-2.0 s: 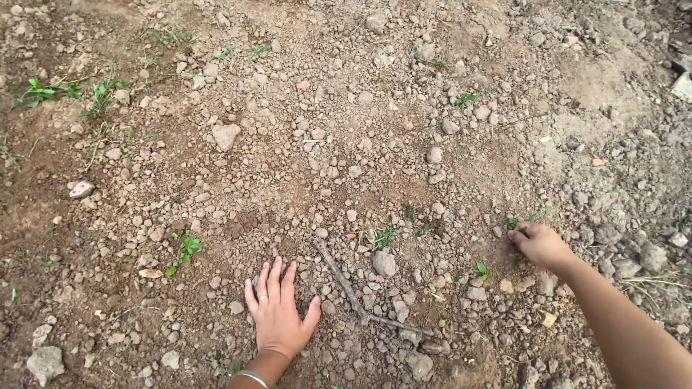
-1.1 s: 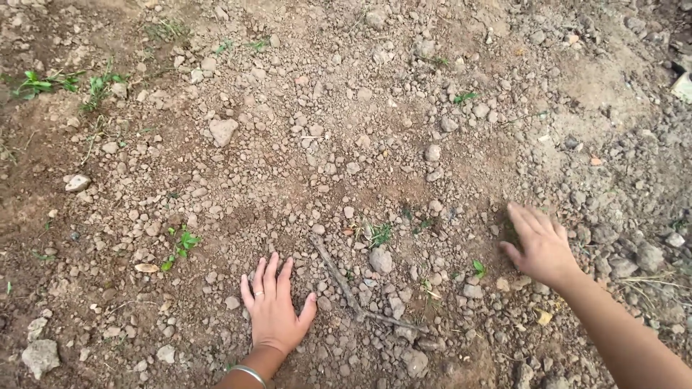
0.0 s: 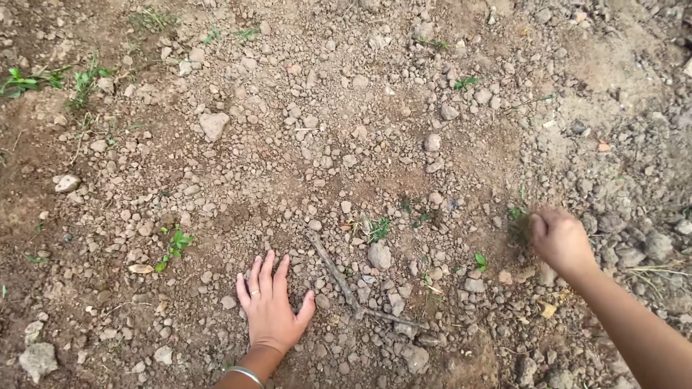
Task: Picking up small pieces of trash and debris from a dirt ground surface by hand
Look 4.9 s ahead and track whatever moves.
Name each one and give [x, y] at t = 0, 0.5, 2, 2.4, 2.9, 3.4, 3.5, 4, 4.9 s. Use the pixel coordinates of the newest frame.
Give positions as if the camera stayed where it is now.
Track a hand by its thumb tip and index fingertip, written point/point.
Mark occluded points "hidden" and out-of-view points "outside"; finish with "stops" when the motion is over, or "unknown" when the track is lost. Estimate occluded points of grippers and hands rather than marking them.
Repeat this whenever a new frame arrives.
left hand: [310, 293]/[287, 259] [312, 292]/[288, 260] [311, 293]/[290, 259] [311, 293]/[289, 260] [311, 294]/[289, 260] [312, 293]/[289, 260] [311, 293]/[289, 260] [310, 293]/[290, 260] [438, 196]/[412, 172]
right hand: [525, 222]/[529, 219] [525, 225]/[520, 230] [526, 229]/[523, 227] [514, 234]/[520, 220] [520, 235]/[519, 238] [518, 227]/[519, 237] [517, 227]/[519, 237] [514, 227]/[518, 235] [519, 130]/[516, 105]

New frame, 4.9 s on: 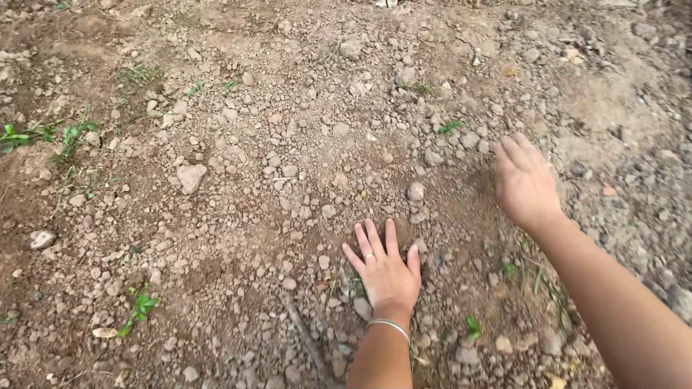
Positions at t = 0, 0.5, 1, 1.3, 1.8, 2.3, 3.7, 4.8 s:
green weed clump with roots: [449, 128] [449, 128] [449, 128] [452, 124] [460, 119] [501, 93] [492, 80] [441, 74]
right hand: [503, 176]/[499, 149] [516, 166]/[517, 170] [503, 146]/[522, 121] [457, 124]/[453, 116] [456, 114]/[452, 122] [488, 95]/[492, 94] [485, 80]/[487, 78] [431, 86]/[428, 87]

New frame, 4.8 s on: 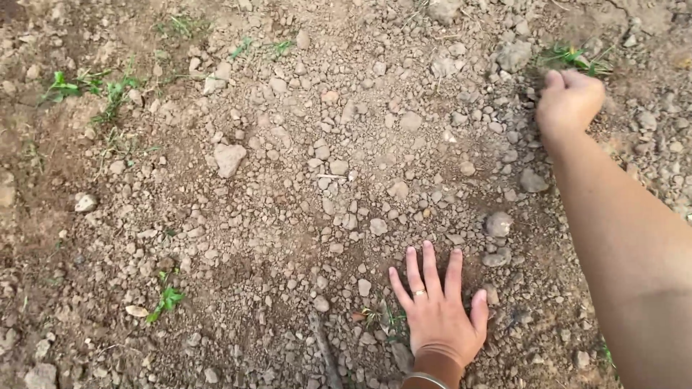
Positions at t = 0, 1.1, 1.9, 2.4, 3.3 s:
right hand: [550, 73]/[545, 74] [565, 80]/[557, 96] [569, 90]/[549, 86] outside outside

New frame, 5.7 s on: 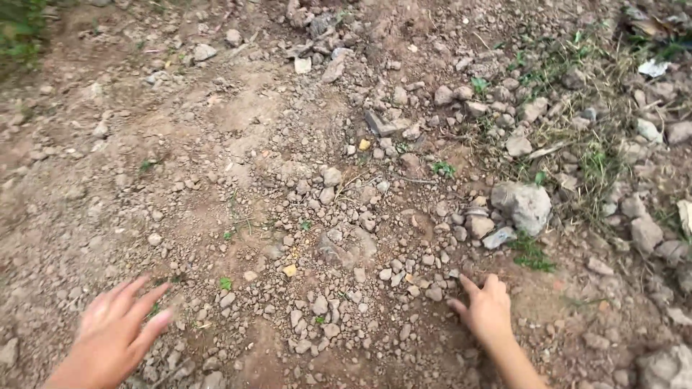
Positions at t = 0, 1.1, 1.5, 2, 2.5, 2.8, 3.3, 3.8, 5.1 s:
left hand: [163, 314]/[164, 284] [311, 224]/[301, 220] [296, 200]/[289, 212] [321, 202]/[322, 188] [360, 216]/[367, 202] [357, 218]/[365, 202] [362, 218]/[370, 206] [361, 213]/[370, 202] [350, 237]/[352, 228]
right hand: [448, 303]/[462, 276] [492, 306]/[489, 318] [450, 305]/[461, 293] [458, 298]/[465, 304] [527, 253]/[534, 262] [554, 284]/[587, 282] [582, 299]/[583, 304] [620, 312]/[608, 313] [528, 278]/[552, 271]

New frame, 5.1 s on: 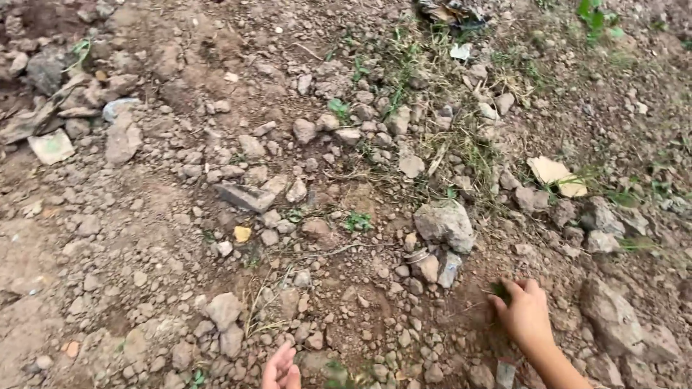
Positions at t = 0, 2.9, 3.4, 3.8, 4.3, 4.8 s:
torn tan cardboard piece: [556, 176] [585, 207] [480, 86] stops
long-bladed grass tuft: hidden [614, 159] [614, 159] [614, 159] [614, 159] [576, 168]
left hand: [295, 363]/[286, 343] [600, 211]/[596, 180] [557, 120]/[565, 89] [573, 160]/[564, 157] [560, 143]/[563, 145] [538, 175]/[531, 181]
right hand: [493, 296]/[504, 277] outside [595, 264]/[604, 253] [606, 260]/[596, 269] [637, 230]/[643, 223] [549, 197]/[546, 196]

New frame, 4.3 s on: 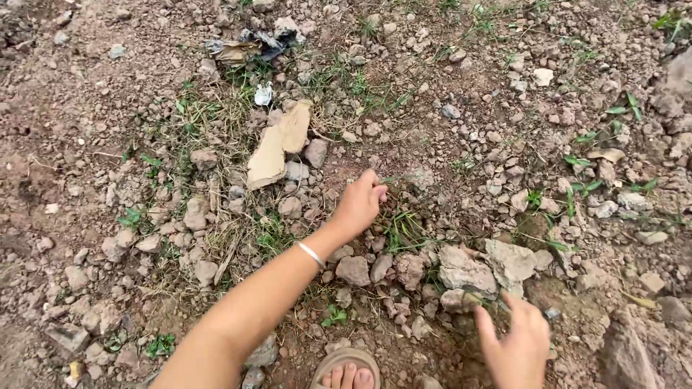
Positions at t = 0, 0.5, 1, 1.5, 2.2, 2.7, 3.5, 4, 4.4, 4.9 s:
long-bladed grass tuft: [402, 230] [398, 228] [394, 213] [396, 207] [399, 232] [398, 234] [403, 242] [385, 237] [406, 251] [410, 246]
left hand: [380, 193]/[380, 197] [384, 225]/[382, 231] [378, 236]/[372, 239] [385, 206]/[384, 193] [379, 202]/[388, 197] [385, 204]/[393, 196] [397, 223]/[379, 226] [373, 262]/[362, 278] [374, 268]/[366, 283] [401, 278]/[386, 291]
right hand: [474, 310]/[496, 290] [401, 251]/[404, 246] [379, 214]/[399, 232] [400, 215]/[400, 233] [407, 249]/[401, 264] [404, 248]/[405, 263] [411, 262]/[406, 272] [384, 237]/[382, 252] [376, 246]/[368, 255] [463, 291]/[458, 290]

